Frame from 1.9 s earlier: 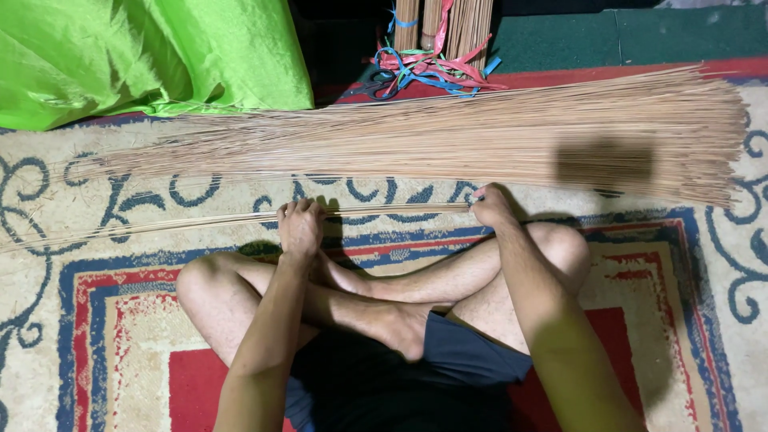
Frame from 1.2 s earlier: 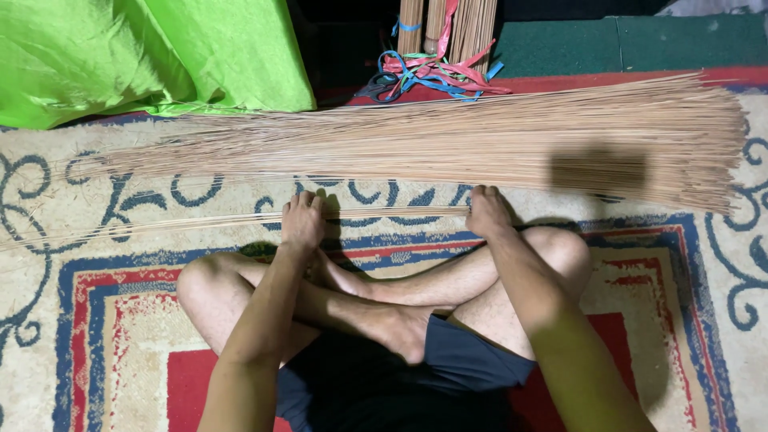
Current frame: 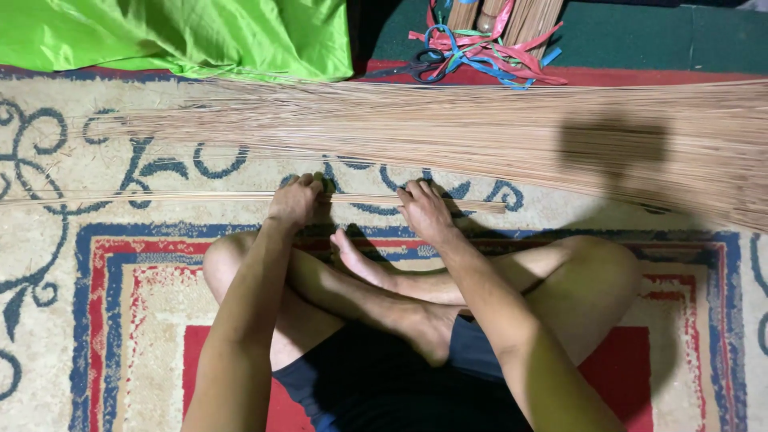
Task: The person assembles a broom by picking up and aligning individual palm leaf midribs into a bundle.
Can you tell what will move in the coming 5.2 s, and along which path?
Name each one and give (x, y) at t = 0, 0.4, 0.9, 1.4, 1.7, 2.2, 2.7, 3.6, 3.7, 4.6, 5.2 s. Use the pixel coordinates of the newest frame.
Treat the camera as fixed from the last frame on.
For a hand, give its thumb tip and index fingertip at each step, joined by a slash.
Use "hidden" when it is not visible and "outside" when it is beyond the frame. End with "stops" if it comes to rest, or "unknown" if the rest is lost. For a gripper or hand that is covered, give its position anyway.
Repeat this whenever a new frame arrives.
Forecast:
small bundle of palm midribs: (246, 196) (263, 196) (267, 194) (260, 195) stops
single palm leaf midrib: hidden hidden hidden hidden hidden (319, 152) (288, 176) (290, 190) (285, 186) (287, 184) (304, 196)
left hand: (314, 205)/(318, 194) (379, 214)/(377, 197) (387, 205)/(389, 201) (374, 186)/(377, 178) (379, 164)/(381, 161) (378, 171)/(380, 169) (360, 185)/(357, 184) (387, 193)/(390, 194) (365, 187)/(365, 187) (362, 188)/(362, 188) (414, 206)/(411, 204)
right hand: (399, 211)/(399, 193) (496, 203)/(499, 189) (496, 198)/(498, 190) (469, 192)/(471, 184) (436, 188)/(435, 180) (435, 185)/(437, 174) (454, 190)/(450, 182) (465, 195)/(465, 192) (482, 195)/(482, 193) (482, 200)/(482, 196) (473, 204)/(471, 202)

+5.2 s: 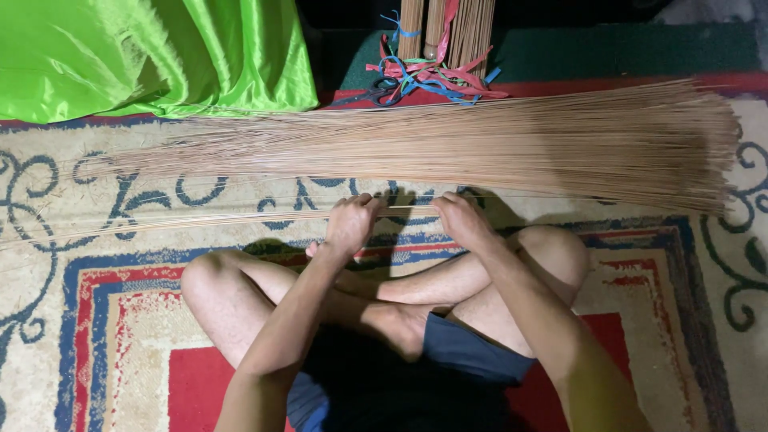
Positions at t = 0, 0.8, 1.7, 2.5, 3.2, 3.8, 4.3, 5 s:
single palm leaf midrib: hidden hidden hidden hidden hidden (277, 197) (264, 208) (267, 206)
left hand: (380, 214)/(377, 212) (320, 218)/(321, 212) (319, 216)/(313, 213) (318, 219)/(314, 212) (324, 210)/(320, 203) (324, 201)/(326, 196) (332, 206)/(334, 205) (368, 208)/(375, 204)
right hand: (435, 208)/(433, 207) (479, 206)/(473, 203) (475, 203)/(472, 196) (474, 206)/(473, 197) (455, 205)/(453, 195) (400, 204)/(397, 195) (406, 202)/(408, 203) (407, 205)/(406, 203)

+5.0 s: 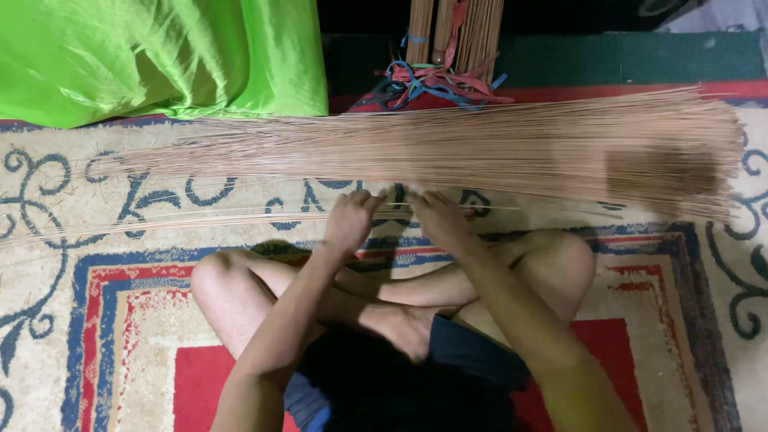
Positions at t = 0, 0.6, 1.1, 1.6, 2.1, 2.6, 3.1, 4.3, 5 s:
left hand: (375, 210)/(382, 206) (328, 207)/(331, 206) (362, 211)/(363, 210) (397, 220)/(397, 219) (363, 216)/(363, 213) (342, 219)/(341, 218) (339, 215)/(339, 216) (331, 222)/(327, 217) (312, 222)/(317, 217)
right hand: (414, 208)/(413, 205) (455, 206)/(451, 195) (436, 214)/(434, 203) (415, 217)/(414, 209) (472, 218)/(470, 213) (474, 214)/(478, 212) (491, 199)/(484, 205) (477, 202)/(474, 209) (457, 220)/(455, 211)

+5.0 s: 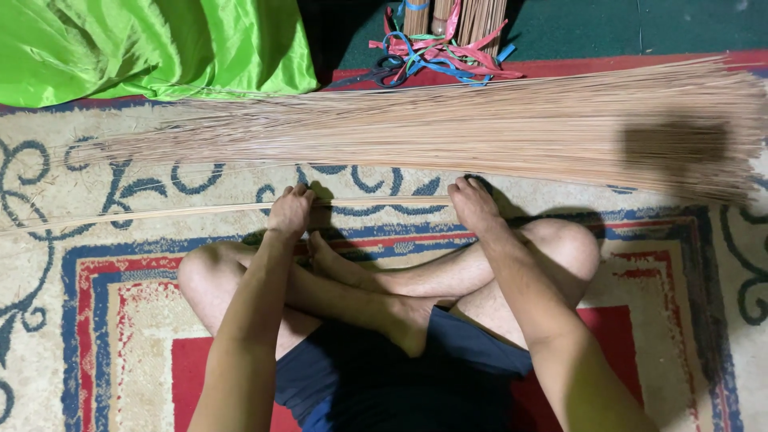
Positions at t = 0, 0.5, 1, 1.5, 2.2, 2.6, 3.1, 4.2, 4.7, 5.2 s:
single palm leaf midrib: hidden hidden hidden hidden hidden hidden (280, 168) (257, 202) stops
left hand: (305, 207)/(310, 201) (307, 208)/(315, 197) (310, 207)/(317, 196) (315, 207)/(317, 197) (318, 207)/(318, 191) (334, 174)/(335, 168) (340, 163)/(336, 164) (377, 190)/(371, 194) (373, 201)/(368, 206) (340, 197)/(336, 197)
right hand: (457, 203)/(455, 194) (486, 187)/(483, 180) (493, 191)/(492, 195) (492, 189)/(482, 191) (482, 179)/(483, 175) (391, 173)/(391, 164) (383, 165)/(381, 154) (409, 190)/(410, 187) (420, 196)/(421, 194) (452, 196)/(455, 193)

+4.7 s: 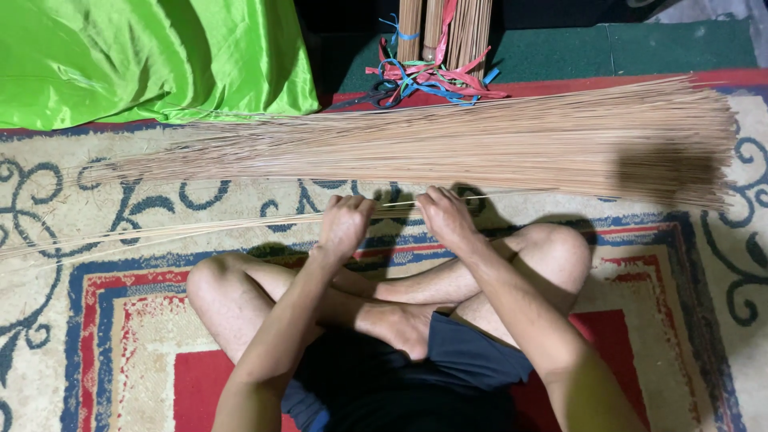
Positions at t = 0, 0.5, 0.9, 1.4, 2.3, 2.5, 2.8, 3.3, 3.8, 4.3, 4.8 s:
left hand: (374, 210)/(370, 215) (343, 207)/(340, 208) (404, 211)/(404, 212) (355, 216)/(351, 207) (321, 215)/(318, 212) (323, 216)/(317, 214) (322, 219)/(316, 215) stops
right hand: (419, 206)/(420, 204) (449, 205)/(452, 203) (427, 212)/(426, 208) (483, 216)/(484, 215) (488, 205)/(484, 197) stops

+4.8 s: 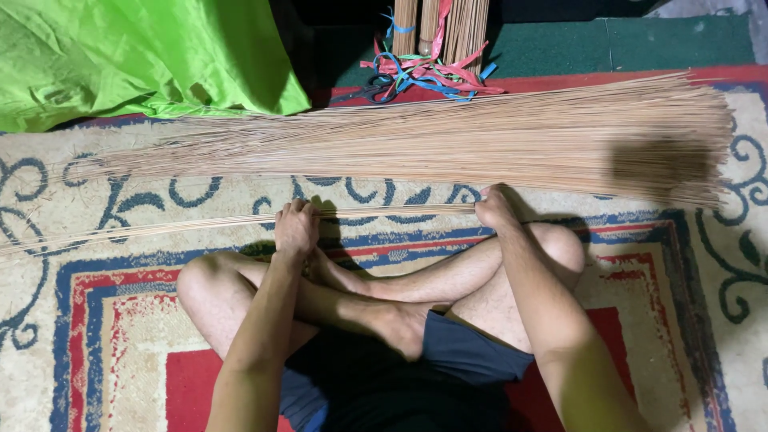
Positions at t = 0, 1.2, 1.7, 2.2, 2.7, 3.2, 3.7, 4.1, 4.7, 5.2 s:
single palm leaf midrib: hidden hidden (289, 180) (258, 198) (262, 216) (261, 215) (266, 215) (264, 216) (257, 212) hidden
left hand: (319, 221)/(313, 214) (334, 191)/(335, 188) (339, 187)/(338, 187) (311, 193)/(307, 195) (386, 205)/(383, 205) (329, 201)/(326, 203) (376, 209)/(372, 213) (361, 213)/(358, 215) (339, 208)/(337, 207) (356, 213)/(354, 212)
right hand: (481, 206)/(480, 197) (396, 201)/(394, 191) (395, 200)/(395, 189) (427, 196)/(429, 191) (400, 204)/(401, 202) (445, 201)/(446, 197) (418, 207)/(415, 204) (418, 212)/(421, 209) (448, 206)/(451, 206) (475, 213)/(476, 205)

